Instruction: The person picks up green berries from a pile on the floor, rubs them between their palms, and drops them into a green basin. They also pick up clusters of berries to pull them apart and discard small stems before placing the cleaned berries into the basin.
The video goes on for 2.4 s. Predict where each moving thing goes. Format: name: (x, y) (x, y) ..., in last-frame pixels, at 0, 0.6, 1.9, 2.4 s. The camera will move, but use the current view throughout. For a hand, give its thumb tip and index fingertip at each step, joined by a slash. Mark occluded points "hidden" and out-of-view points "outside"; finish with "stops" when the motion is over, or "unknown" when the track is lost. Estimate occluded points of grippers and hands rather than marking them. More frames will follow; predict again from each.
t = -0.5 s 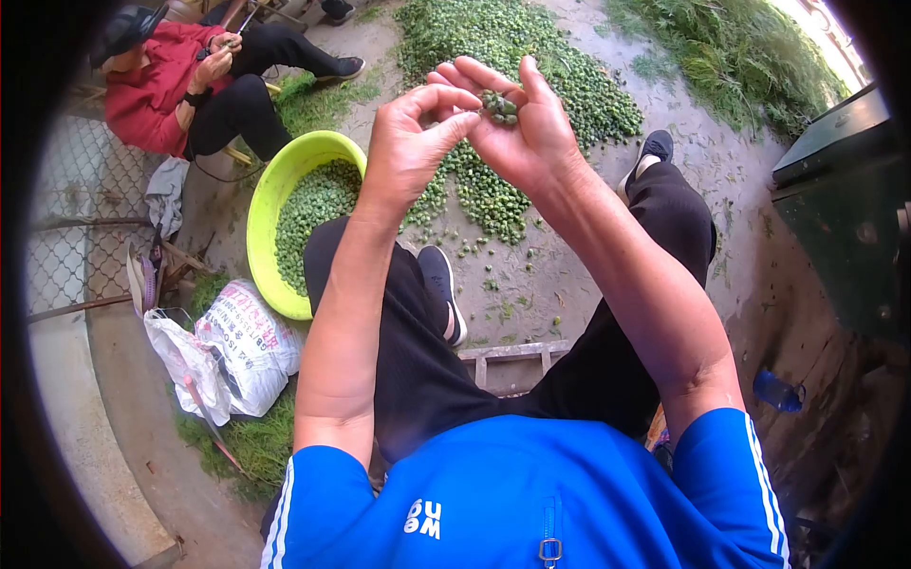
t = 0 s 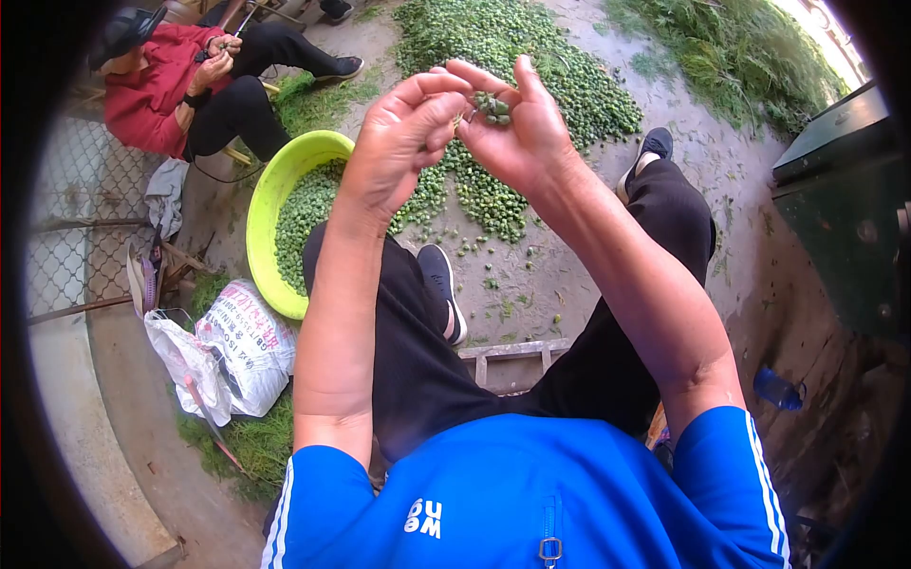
single green berry: hidden (455, 86) (427, 83) hidden
left hand: (445, 96)/(458, 83) (438, 89)/(457, 86) (428, 92)/(432, 72) (484, 131)/(484, 113)
right hand: (527, 60)/(452, 68) (519, 67)/(447, 76) (503, 73)/(445, 82) (515, 68)/(446, 79)

